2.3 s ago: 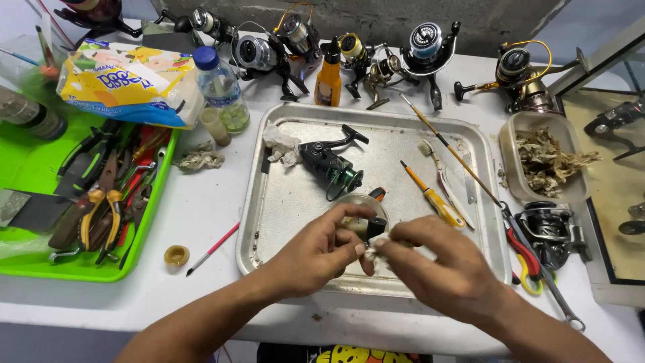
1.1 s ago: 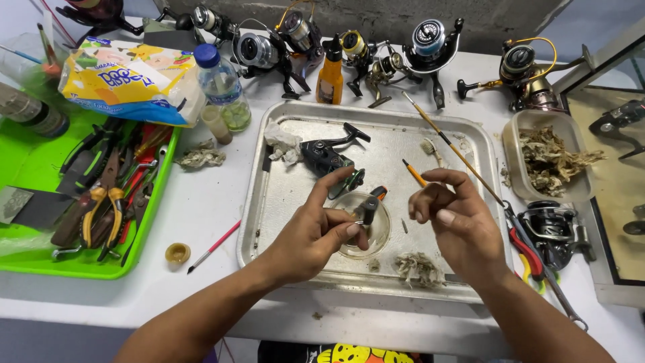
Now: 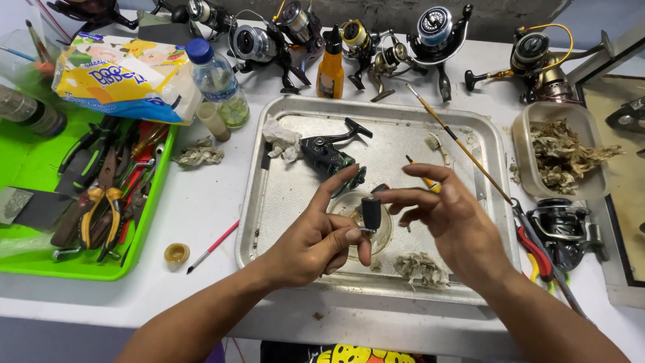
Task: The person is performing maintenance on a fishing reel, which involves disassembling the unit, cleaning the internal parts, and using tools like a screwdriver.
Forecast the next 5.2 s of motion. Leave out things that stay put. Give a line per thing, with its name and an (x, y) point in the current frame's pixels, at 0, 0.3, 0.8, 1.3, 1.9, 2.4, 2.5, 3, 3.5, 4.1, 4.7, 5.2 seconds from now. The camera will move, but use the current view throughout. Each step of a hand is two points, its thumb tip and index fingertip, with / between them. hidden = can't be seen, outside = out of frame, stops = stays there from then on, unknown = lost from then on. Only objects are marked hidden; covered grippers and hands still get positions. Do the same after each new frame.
reel handle with black knob: (370, 218) (363, 211) (371, 223) (368, 221) (366, 217) (373, 233) (367, 224) (370, 225) (369, 223) (365, 217) stops
left hand: (358, 234)/(357, 166) (351, 227)/(345, 160) (357, 237)/(349, 166) (354, 230)/(352, 168) (353, 226)/(350, 165) (358, 236)/(361, 173) (352, 231)/(350, 169) (355, 231)/(354, 170) (354, 233)/(351, 168) (353, 226)/(349, 163) stops
right hand: (447, 187)/(407, 174) (475, 170)/(434, 164) (451, 190)/(410, 176) (469, 192)/(410, 171) (501, 183)/(439, 190) (477, 203)/(406, 191) (508, 182)/(444, 186) (466, 219)/(388, 183) (486, 192)/(422, 192) (480, 216)/(405, 200) (471, 221)/(397, 177) (463, 230)/(386, 189)

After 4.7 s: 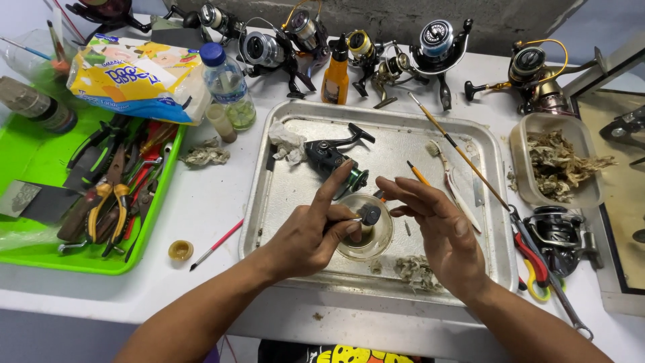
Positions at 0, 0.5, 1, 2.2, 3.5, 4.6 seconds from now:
reel handle with black knob: (368, 215) (367, 215) (359, 203) (364, 209) (359, 204) (369, 218)
left hand: (355, 224)/(352, 163) (355, 223)/(351, 164) (346, 216)/(330, 155) (351, 218)/(344, 160) (344, 214)/(337, 155) (357, 225)/(359, 172)
right hand: (469, 220)/(399, 179) (462, 228)/(388, 190) (451, 245)/(396, 198) (480, 212)/(418, 206) (485, 204)/(403, 186) (460, 223)/(392, 179)

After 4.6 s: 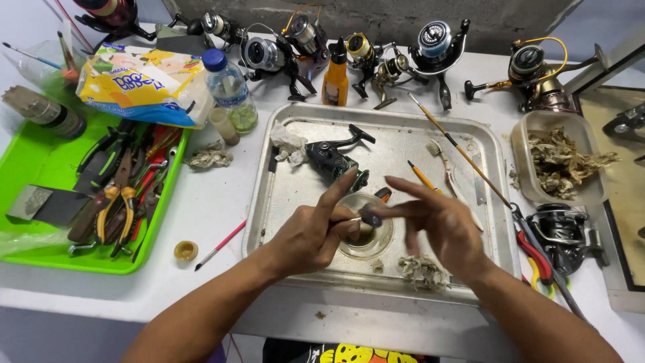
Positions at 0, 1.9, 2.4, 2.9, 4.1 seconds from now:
reel handle with black knob: (368, 218) hidden hidden (324, 177) (377, 211)
left hand: (356, 226)/(357, 173) (204, 148)/(205, 136) (115, 138)/(123, 117) (332, 183)/(331, 169) (357, 221)/(364, 211)

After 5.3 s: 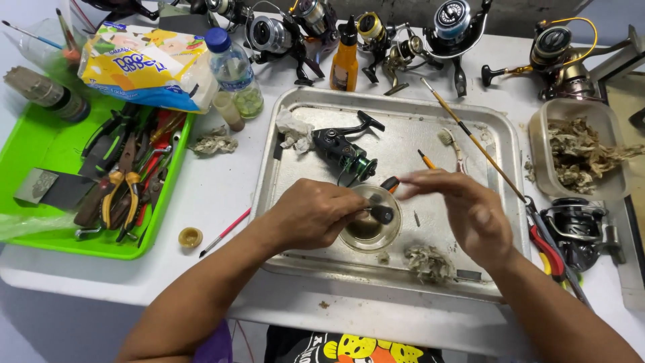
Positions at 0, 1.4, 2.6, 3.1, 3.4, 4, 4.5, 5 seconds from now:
reel handle with black knob: (378, 213) (374, 207) (382, 177) (374, 173) (378, 181) (383, 198) (384, 204) (373, 169)
left hand: (356, 215)/(363, 213) (356, 209)/(361, 207) (367, 174)/(374, 173) (363, 174)/(367, 171) (364, 177)/(368, 175) (373, 195)/(378, 194) (368, 195)/(376, 194) (363, 185)/(375, 195)
right hand: (483, 213)/(419, 186) (475, 227)/(414, 190) (480, 169)/(409, 139) (465, 168)/(409, 137) (467, 164)/(410, 146) (496, 167)/(424, 156) (491, 187)/(409, 168) (423, 274)/(416, 243)

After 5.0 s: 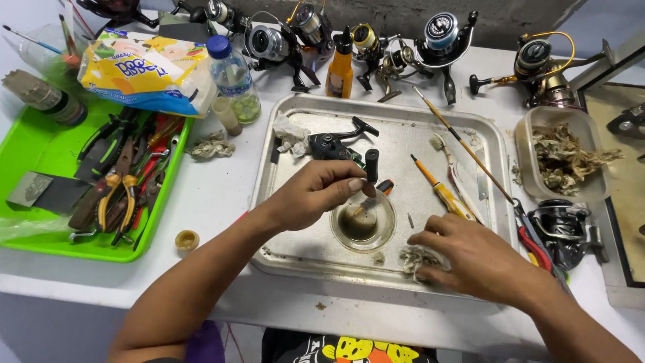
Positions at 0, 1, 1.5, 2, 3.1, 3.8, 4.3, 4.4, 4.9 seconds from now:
reel handle with black knob: (371, 169) (388, 194) (387, 193) (389, 194) (395, 210) (390, 203) (379, 184) (381, 186) (377, 181)
crumpled dirty tissue: (421, 262) (405, 214) (432, 200) (453, 200) (457, 211) (461, 211) (460, 221) (458, 215) (479, 216)
left hand: (362, 184)/(372, 195) (380, 212)/(373, 220) (374, 210)/(364, 214) (372, 210)/(369, 208) (375, 216)/(365, 219) (373, 212)/(369, 213) (365, 194)/(360, 201) (367, 197)/(360, 204) (362, 196)/(353, 199)
right hand: (419, 274)/(411, 243) (402, 211)/(413, 219) (443, 203)/(444, 195) (447, 192)/(448, 182) (454, 203)/(448, 216) (460, 209)/(451, 220) (453, 237)/(451, 244) (452, 227)/(452, 236) (474, 214)/(464, 233)

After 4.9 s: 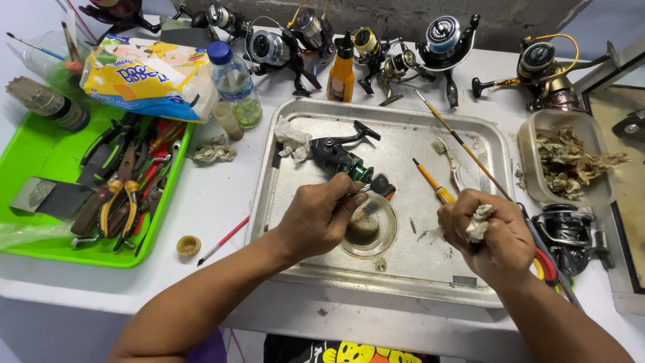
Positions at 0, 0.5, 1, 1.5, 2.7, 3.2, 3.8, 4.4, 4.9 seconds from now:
reel handle with black knob: (376, 186) (383, 196) (380, 194) (384, 200) (379, 191) (377, 190) (373, 183) (379, 191) (373, 183)
crumpled dirty tissue: (479, 223) (455, 221) (469, 212) (460, 214) (452, 218) (451, 221) (439, 237) (449, 223) (416, 277)
left hand: (361, 201)/(351, 204) (367, 210)/(361, 212) (365, 209)/(357, 212) (372, 209)/(367, 213) (365, 206)/(358, 208) (359, 202)/(357, 203) (359, 197)/(355, 199) (357, 203)/(357, 206) (359, 198)/(355, 199)
right hand: (474, 219)/(464, 239) (456, 217)/(443, 229) (460, 210)/(455, 223) (454, 215)/(449, 226) (447, 216)/(436, 225) (445, 227)/(438, 234) (434, 234)/(422, 239) (449, 221)/(438, 227) (423, 272)/(403, 283)

